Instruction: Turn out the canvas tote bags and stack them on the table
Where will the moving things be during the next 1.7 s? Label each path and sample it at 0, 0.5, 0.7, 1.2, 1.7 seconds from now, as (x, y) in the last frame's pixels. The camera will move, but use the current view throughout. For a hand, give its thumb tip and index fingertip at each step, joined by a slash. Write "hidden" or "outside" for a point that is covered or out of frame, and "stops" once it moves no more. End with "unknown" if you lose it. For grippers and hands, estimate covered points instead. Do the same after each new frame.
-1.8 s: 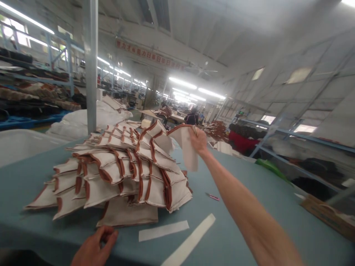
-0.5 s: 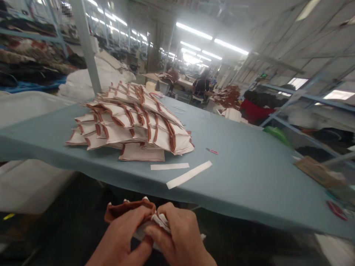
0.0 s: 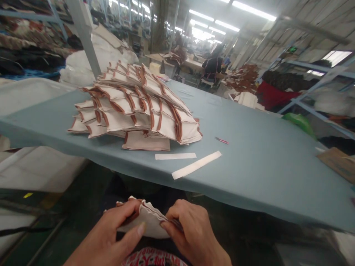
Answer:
cream canvas tote bag with brown lining: (149, 222) (148, 221) (147, 227) (144, 232) (137, 243)
left hand: (141, 221)/(146, 221) (152, 222)/(154, 230) (146, 222)/(152, 235) (154, 222)/(143, 241) (142, 226)/(133, 250)
right hand: (163, 218)/(168, 226) (144, 223)/(158, 224) (144, 219)/(157, 225) (142, 221)/(157, 230) (134, 231)/(146, 244)

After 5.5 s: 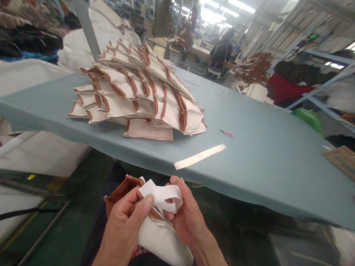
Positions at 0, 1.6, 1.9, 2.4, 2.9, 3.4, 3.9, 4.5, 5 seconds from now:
cream canvas tote bag with brown lining: (151, 228) (148, 236) (136, 238) (135, 229) (135, 225) (138, 222) (136, 222) (140, 212) (139, 222)
short white fabric strip: (164, 197) (147, 208) (144, 207) (147, 215) (149, 209) (155, 212) (156, 209) (156, 207) (149, 229)
right hand: (182, 179)/(171, 187) (164, 212)/(161, 200) (137, 205)/(136, 209) (142, 211)/(143, 218) (149, 204)/(148, 214) (149, 202)/(149, 211) (146, 200)/(144, 206) (149, 199)/(148, 204) (139, 211)/(150, 214)

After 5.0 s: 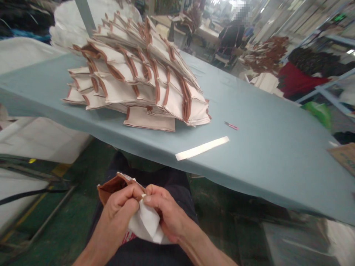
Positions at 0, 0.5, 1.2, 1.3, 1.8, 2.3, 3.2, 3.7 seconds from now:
cream canvas tote bag with brown lining: (139, 211) (133, 229) (125, 222) (126, 216) (136, 212) (134, 220) (133, 218) (117, 213)
short white fabric strip: (149, 217) (150, 227) (137, 246) (137, 241) (138, 231) (140, 247) (122, 245) (111, 257)
left hand: (142, 203)/(140, 213) (128, 199)/(136, 210) (119, 205)/(129, 215) (116, 203)/(130, 207) (121, 205)/(140, 204) (128, 210)/(119, 236) (119, 209)/(90, 236) (91, 198)/(98, 198)
right hand: (138, 201)/(149, 203) (131, 201)/(144, 181) (126, 208)/(142, 207) (127, 205)/(140, 205) (136, 195)/(143, 203) (133, 217)/(141, 221) (141, 188)/(146, 193) (150, 193)/(142, 209)

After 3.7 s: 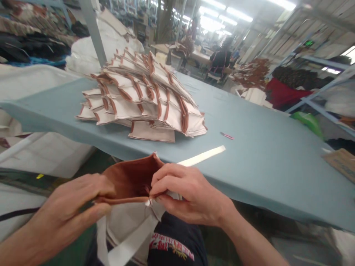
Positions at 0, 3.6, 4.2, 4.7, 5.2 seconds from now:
cream canvas tote bag with brown lining: (130, 211) (141, 228) (155, 210) (161, 216) (154, 216)
left hand: (107, 199)/(111, 201) (146, 206)/(124, 227) unknown
right hand: (158, 192)/(152, 204) (148, 210)/(154, 212) (170, 196)/(178, 197) (159, 208)/(171, 208) (159, 191)/(165, 191)

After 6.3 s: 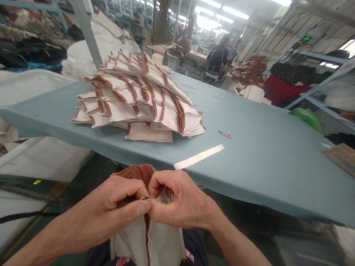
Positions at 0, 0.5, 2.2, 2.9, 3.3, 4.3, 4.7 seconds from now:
cream canvas tote bag with brown lining: (145, 228) (143, 231) (156, 228) (147, 230) (135, 230) (137, 223) (141, 230)
left hand: (146, 198)/(131, 219) (140, 202)/(127, 221) (139, 199)/(154, 198) (118, 213)/(142, 195) (136, 201)/(122, 224) (119, 211)/(98, 241) (116, 222)/(125, 210)
right hand: (145, 206)/(156, 203) (146, 197)/(143, 202) (154, 205)/(162, 203) (136, 196)/(157, 205) (146, 200)/(149, 212) (150, 200)/(158, 196) (131, 228)/(153, 210)

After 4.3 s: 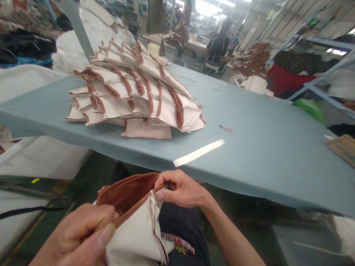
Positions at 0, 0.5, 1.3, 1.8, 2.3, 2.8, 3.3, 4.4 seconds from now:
cream canvas tote bag with brown lining: (134, 225) (135, 239) (144, 231) (143, 227) (143, 224) (139, 226) stops
left hand: (114, 215)/(93, 246) (108, 230)/(119, 214) (137, 200)/(136, 210) (135, 202)/(136, 215) unknown
right hand: (147, 202)/(156, 196) (119, 246)/(148, 216) (129, 207)/(152, 197) (121, 223)/(153, 202) (142, 194)/(149, 197) (136, 206)/(154, 205) (145, 200)/(151, 202) (142, 200)/(150, 200)

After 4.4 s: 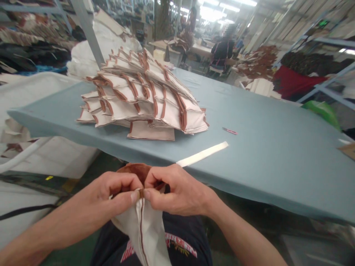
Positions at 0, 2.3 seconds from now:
cream canvas tote bag with brown lining: (143, 220) (163, 189)
right hand: (146, 196)/(154, 196) (159, 199)/(165, 197)

